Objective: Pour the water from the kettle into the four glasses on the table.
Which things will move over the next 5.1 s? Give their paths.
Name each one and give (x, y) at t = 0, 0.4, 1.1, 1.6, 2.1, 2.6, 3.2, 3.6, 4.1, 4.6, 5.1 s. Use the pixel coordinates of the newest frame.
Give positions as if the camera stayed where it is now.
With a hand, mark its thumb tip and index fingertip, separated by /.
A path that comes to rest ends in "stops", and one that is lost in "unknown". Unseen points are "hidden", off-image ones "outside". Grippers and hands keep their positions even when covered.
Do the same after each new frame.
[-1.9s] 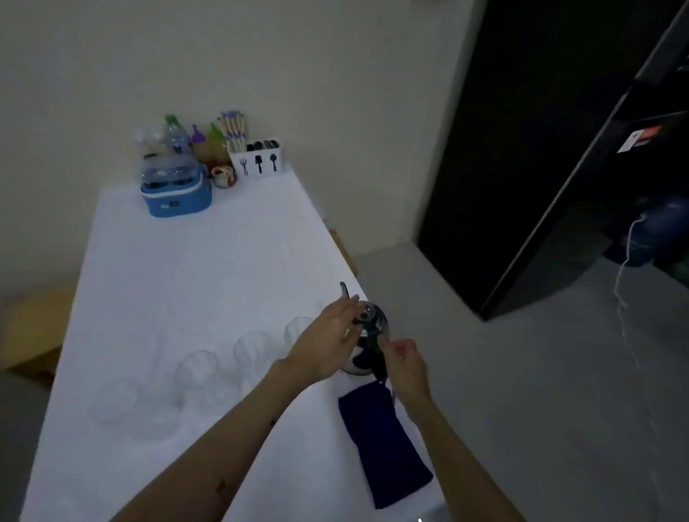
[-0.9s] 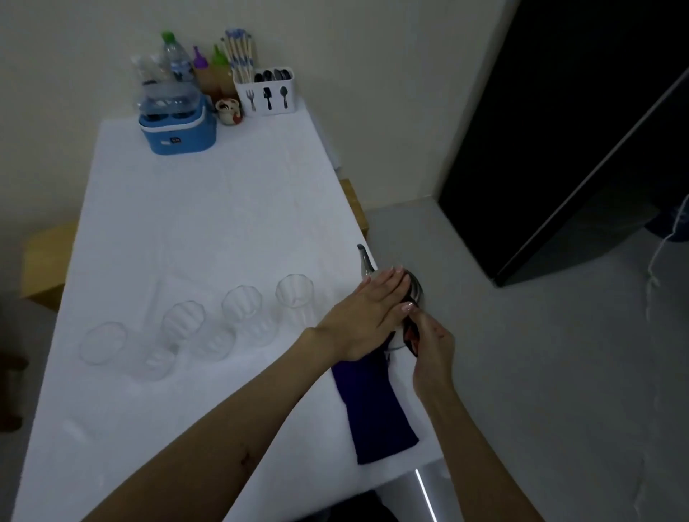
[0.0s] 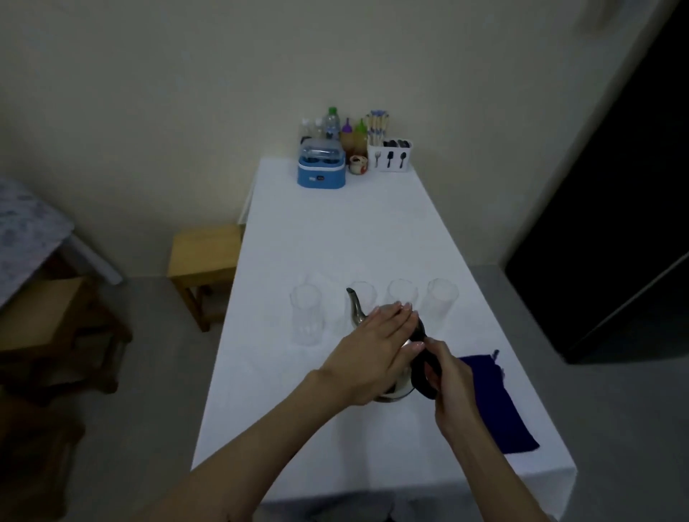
stainless steel kettle: (394, 357) (363, 343) (364, 342) (367, 338) (369, 336) (371, 336) (371, 337) (369, 337) (365, 338) (361, 333) (410, 332)
left hand: (418, 343)/(416, 308) (363, 313)/(358, 284) (353, 306)/(344, 283) (357, 303)/(346, 280) (358, 299)/(347, 276) (357, 299)/(347, 277) (357, 299)/(347, 278) (356, 299)/(348, 277) (356, 299)/(351, 276) (371, 294)/(367, 267) (415, 295)/(406, 266)
right hand: (423, 342)/(413, 343) (369, 302)/(371, 324) (356, 290)/(365, 318) (358, 285)/(368, 313) (360, 281)/(369, 310) (360, 281)/(369, 308) (362, 282)/(369, 309) (361, 284)/(369, 312) (364, 284)/(372, 315) (383, 292)/(380, 316) (427, 284)/(426, 313)

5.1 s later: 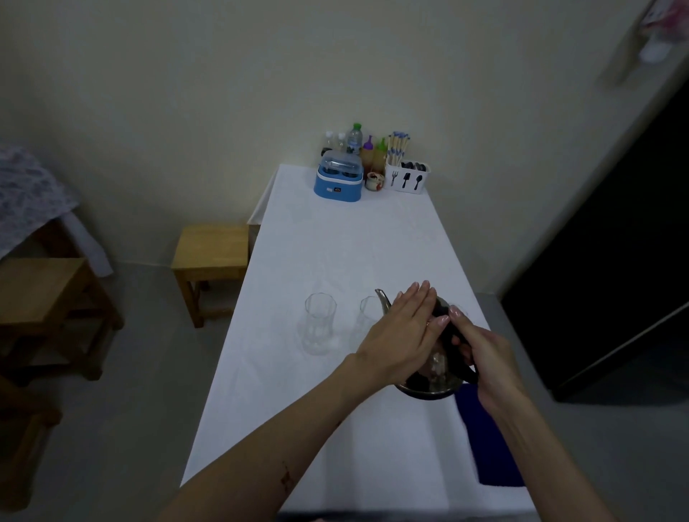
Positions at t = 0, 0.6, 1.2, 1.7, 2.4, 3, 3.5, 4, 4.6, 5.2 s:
stainless steel kettle: (431, 353) (441, 359) (448, 348) (449, 344) (450, 344) (455, 342) (459, 340) (435, 362) (490, 352) (504, 344)
left hand: (441, 318)/(430, 288) (434, 316)/(419, 295) (432, 309)/(420, 287) (430, 305)/(416, 285) (431, 305)/(418, 285) (436, 301)/(422, 280) (441, 300)/(429, 278) (448, 323)/(438, 297) (501, 318)/(482, 289) (490, 303)/(467, 283)
right hand: (452, 308)/(447, 336) (438, 309)/(440, 335) (441, 294)/(445, 322) (436, 294)/(440, 319) (438, 293)/(442, 319) (442, 290)/(448, 315) (449, 288)/(454, 314) (453, 322)/(453, 345) (502, 311)/(498, 331) (488, 293)/(493, 317)

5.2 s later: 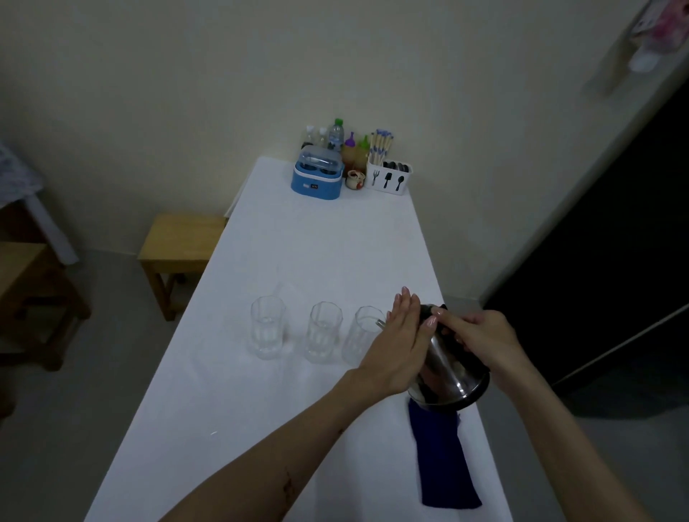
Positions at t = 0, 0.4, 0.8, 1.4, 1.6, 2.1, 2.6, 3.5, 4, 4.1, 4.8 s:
stainless steel kettle: (445, 363) (456, 357) (457, 355) (449, 360) (448, 359) (450, 362) (461, 357) (467, 366) (491, 382) (488, 380) (496, 362)
left hand: (432, 318)/(415, 295) (436, 313)/(419, 289) (437, 311)/(420, 286) (432, 316)/(415, 294) (431, 316)/(415, 293) (433, 317)/(419, 293) (445, 312)/(431, 284) (493, 339)/(479, 304) (492, 335)/(473, 310) (486, 334)/(469, 309) (477, 319)/(463, 298)
right hand: (433, 308)/(437, 333) (439, 301)/(444, 324) (439, 295)/(447, 320) (431, 303)/(441, 332) (432, 304)/(442, 333) (435, 304)/(444, 333) (449, 298)/(456, 327) (491, 341)/(484, 349) (487, 327)/(488, 353) (483, 324)/(485, 350) (480, 304)/(489, 331)

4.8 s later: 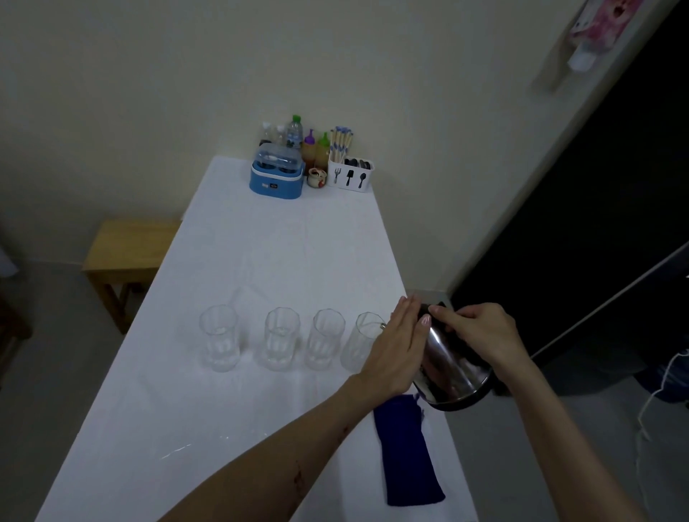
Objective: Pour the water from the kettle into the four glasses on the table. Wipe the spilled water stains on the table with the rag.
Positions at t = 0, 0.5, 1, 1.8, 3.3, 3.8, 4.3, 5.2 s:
stainless steel kettle: (448, 361) (445, 360) (444, 360) (445, 357) (457, 349) (457, 350) (446, 369) (414, 336)
left hand: (428, 318)/(416, 297) (417, 322)/(410, 299) (418, 322)/(409, 297) (417, 320)/(407, 295) (424, 310)/(416, 280) (427, 312)/(417, 282) (432, 330)/(427, 300) (443, 329)/(431, 316)
right hand: (430, 303)/(441, 329) (425, 306)/(437, 331) (423, 304)/(436, 332) (420, 302)/(435, 330) (425, 291)/(446, 321) (428, 292)/(446, 323) (440, 319)/(447, 343) (451, 332)/(438, 348)

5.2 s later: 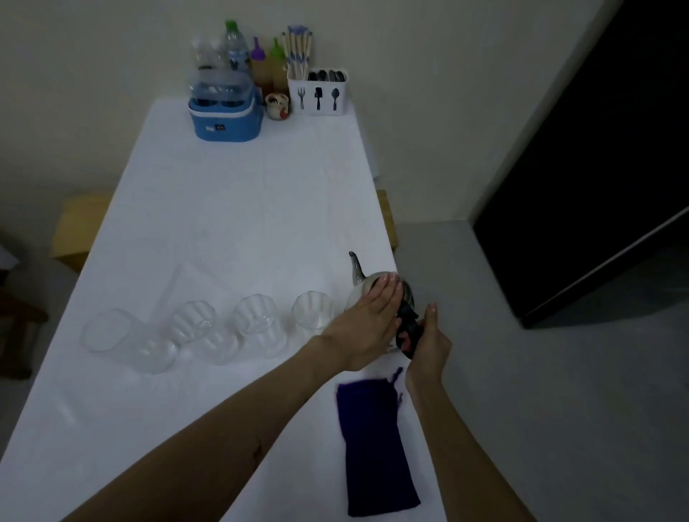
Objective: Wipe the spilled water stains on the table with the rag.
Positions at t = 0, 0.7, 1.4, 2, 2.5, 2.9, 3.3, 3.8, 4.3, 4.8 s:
dark purple rag: (375, 447) (365, 454) (389, 464) (278, 438) (339, 410) (331, 471) (328, 413) (222, 474) (254, 417) (366, 459)
left hand: (398, 315)/(397, 286) (385, 352)/(391, 313) (245, 519)/(243, 474) outside/(225, 480) outside/(225, 480) outside/(224, 481) outside/(140, 495) stops
right hand: (428, 303)/(409, 326) (372, 391)/(396, 380) (375, 466)/(380, 432) (252, 441)/(255, 409) (316, 395)/(328, 369) (311, 472)/(298, 441) (312, 398)/(323, 373) (199, 483)/(185, 457) (238, 415)/(236, 385) (350, 454)/(348, 422)

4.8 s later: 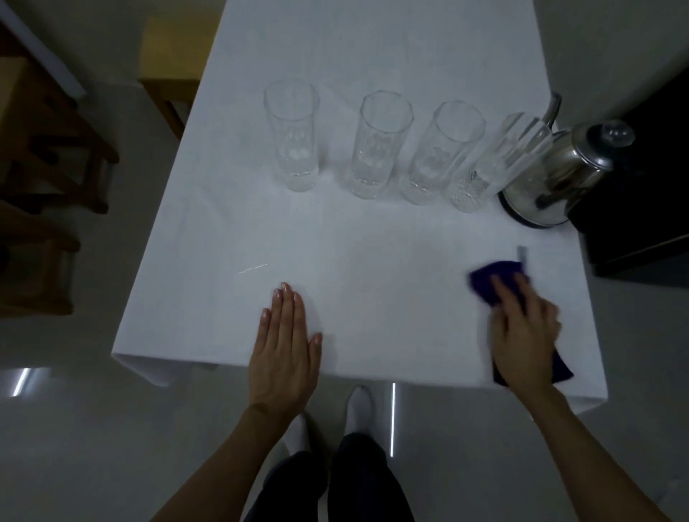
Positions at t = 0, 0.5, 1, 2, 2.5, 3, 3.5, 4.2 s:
dark purple rag: (520, 320) (371, 251) (396, 299) (330, 249) (311, 312) (296, 307) (389, 264) (263, 320)
left hand: (312, 333)/(291, 297) (296, 325)/(273, 288) (204, 288)/(167, 266) (197, 287)/(166, 264) (192, 290)/(164, 263) (191, 290)/(165, 263) (169, 299)/(140, 272) (165, 300)/(139, 270)
right hand: (500, 312)/(499, 283) (352, 249)/(355, 217) (379, 295)/(366, 267) (315, 247)/(304, 217) (300, 319)/(270, 299) (288, 308)/(257, 287) (380, 251)/(394, 226) (255, 330)/(221, 321)

